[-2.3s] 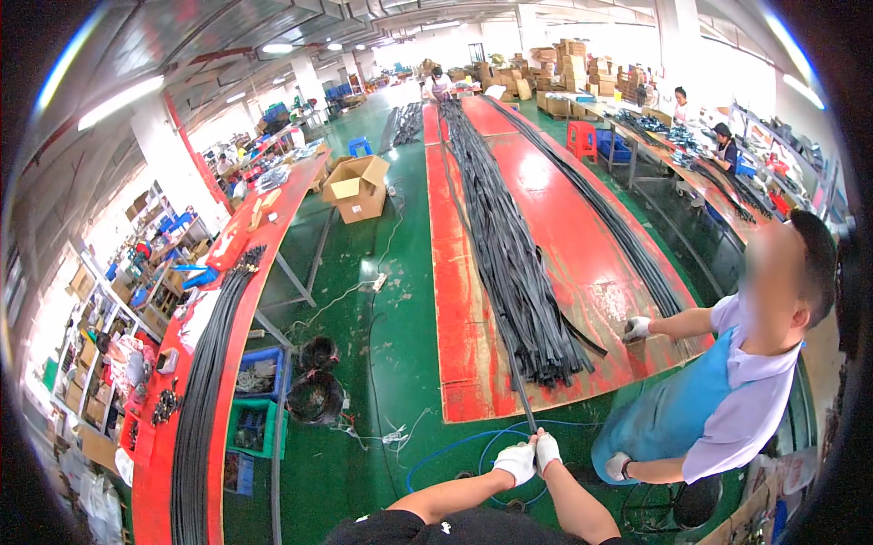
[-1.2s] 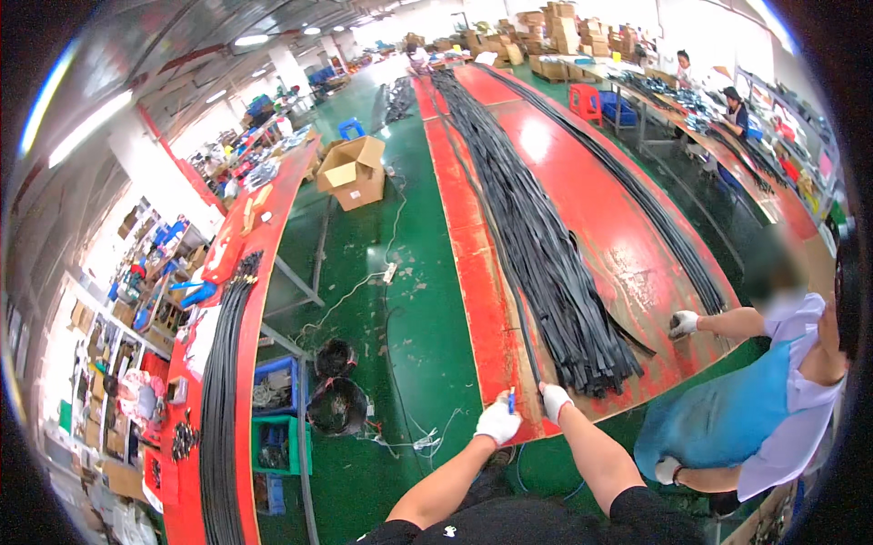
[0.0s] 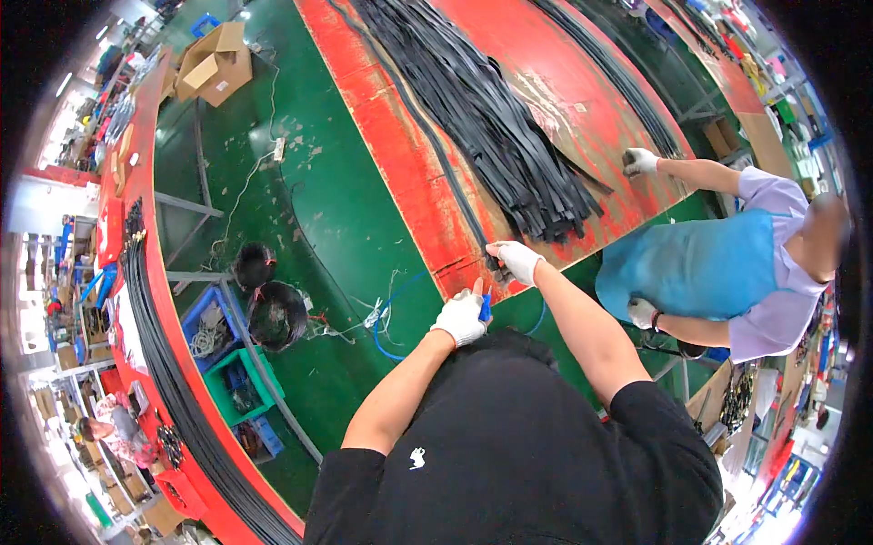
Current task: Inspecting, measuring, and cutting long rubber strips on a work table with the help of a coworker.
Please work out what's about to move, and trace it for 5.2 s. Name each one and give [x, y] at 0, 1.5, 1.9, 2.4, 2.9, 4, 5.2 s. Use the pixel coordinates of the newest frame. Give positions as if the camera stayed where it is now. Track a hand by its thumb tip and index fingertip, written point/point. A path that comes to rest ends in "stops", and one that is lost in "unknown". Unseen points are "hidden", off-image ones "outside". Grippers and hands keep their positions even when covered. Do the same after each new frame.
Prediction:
long flat black rubber strip: [420, 123] [402, 88] [395, 74] [393, 67] [390, 72] [393, 71] [404, 72]
blue air gun with hose: [486, 308] hidden hidden hidden hidden hidden [495, 286]
left hand: [483, 318]/[476, 279] [487, 295]/[485, 260] [497, 292]/[487, 260] stops
right hand: [488, 246]/[486, 258] [488, 260]/[482, 260] [492, 259]/[488, 257] [490, 260]/[485, 256] [487, 263]/[482, 258] stops

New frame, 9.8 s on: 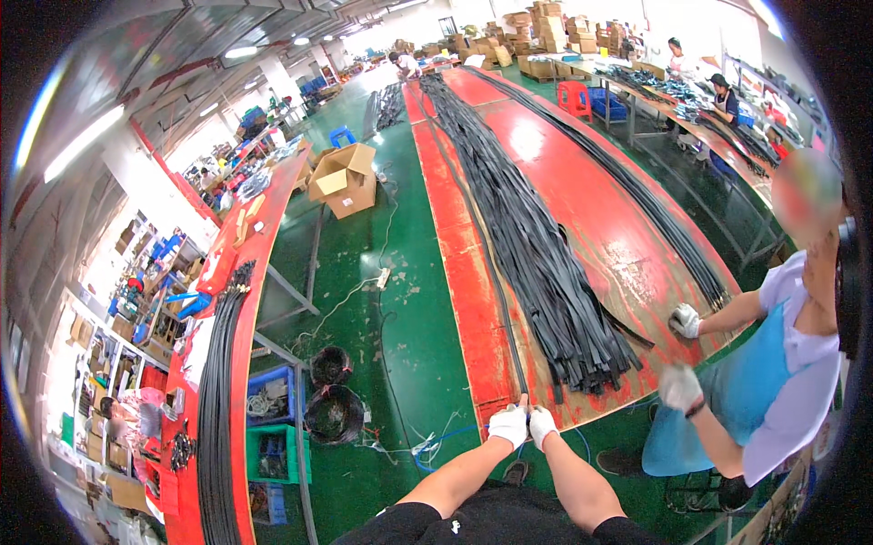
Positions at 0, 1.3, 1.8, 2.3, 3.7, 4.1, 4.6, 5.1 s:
right hand: [528, 403]/[526, 405] [528, 405]/[522, 409] [527, 409]/[521, 410] [537, 433]/[534, 436] [534, 446]/[528, 454] [532, 431]/[528, 435] [537, 440]/[530, 446] [532, 435]/[528, 437]

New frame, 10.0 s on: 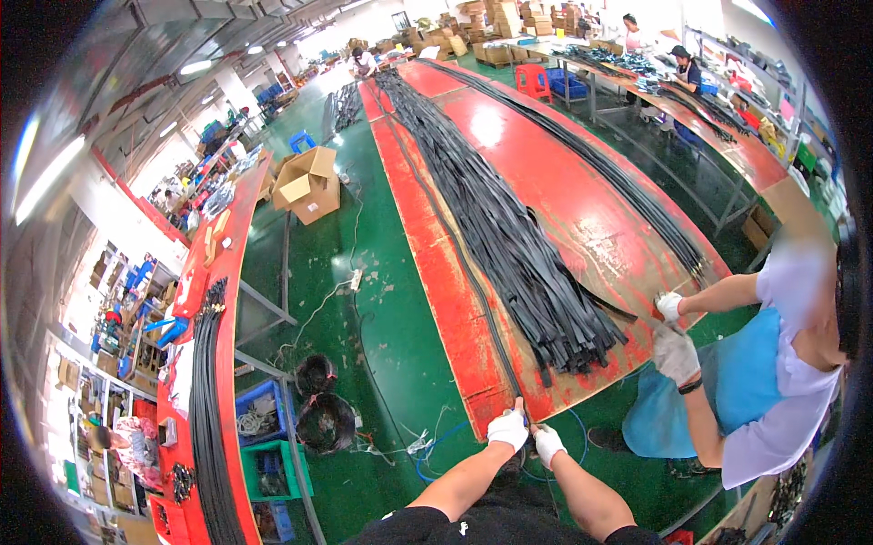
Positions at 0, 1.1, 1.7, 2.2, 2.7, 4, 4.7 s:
long flat black rubber strip: [454, 240] [465, 241] [461, 254] [455, 265] [477, 273] [480, 289] [480, 303]
long thin metal wire: [529, 422] [528, 411] [532, 438] [530, 448] [538, 470] [544, 503] [537, 504]
left hand: [524, 423]/[518, 398] [528, 413]/[519, 392] [518, 426]/[513, 398] [514, 431]/[510, 406] [519, 427]/[513, 405] [519, 437]/[512, 413] [514, 441]/[509, 417]
right hand: [532, 425]/[528, 425] [529, 407]/[524, 410] [535, 453]/[530, 458] [543, 458]/[532, 467] [555, 521]/[549, 527] outside outside

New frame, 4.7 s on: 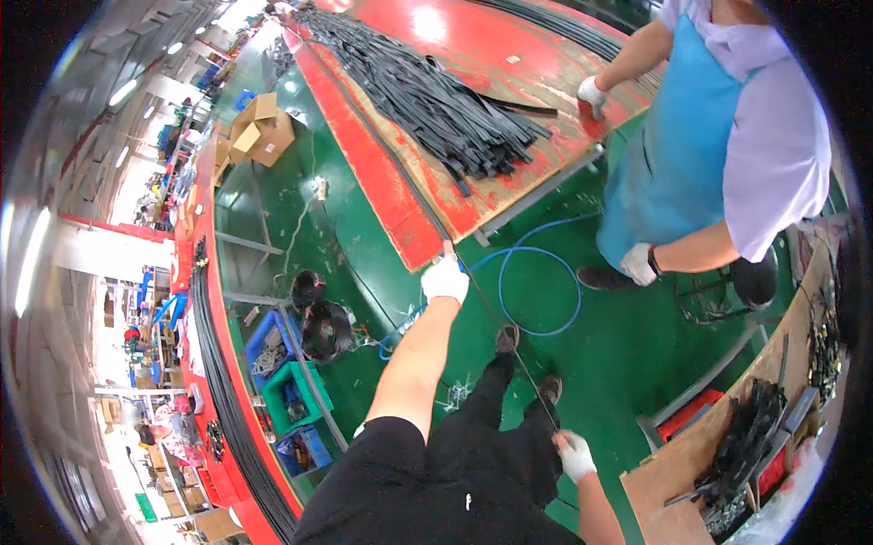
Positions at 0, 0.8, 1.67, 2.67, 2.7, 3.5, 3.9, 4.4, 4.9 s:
long thin metal wire: [511, 349] [505, 317] [502, 324] [504, 336] [506, 340] [495, 328] [512, 349] [490, 323] [503, 343]
left hand: [456, 269]/[444, 244] [461, 264]/[451, 239] [457, 270]/[444, 243] [458, 274]/[443, 247] [458, 276]/[443, 248] [455, 277]/[441, 250] [461, 284]/[445, 254] stops
right hand: [559, 441]/[554, 444] [547, 396]/[545, 408] [539, 385]/[538, 393] [548, 423]/[548, 428] [556, 439]/[557, 443] [528, 385]/[525, 389] [569, 435]/[564, 445] [518, 365]/[516, 373] [547, 410]/[540, 418]

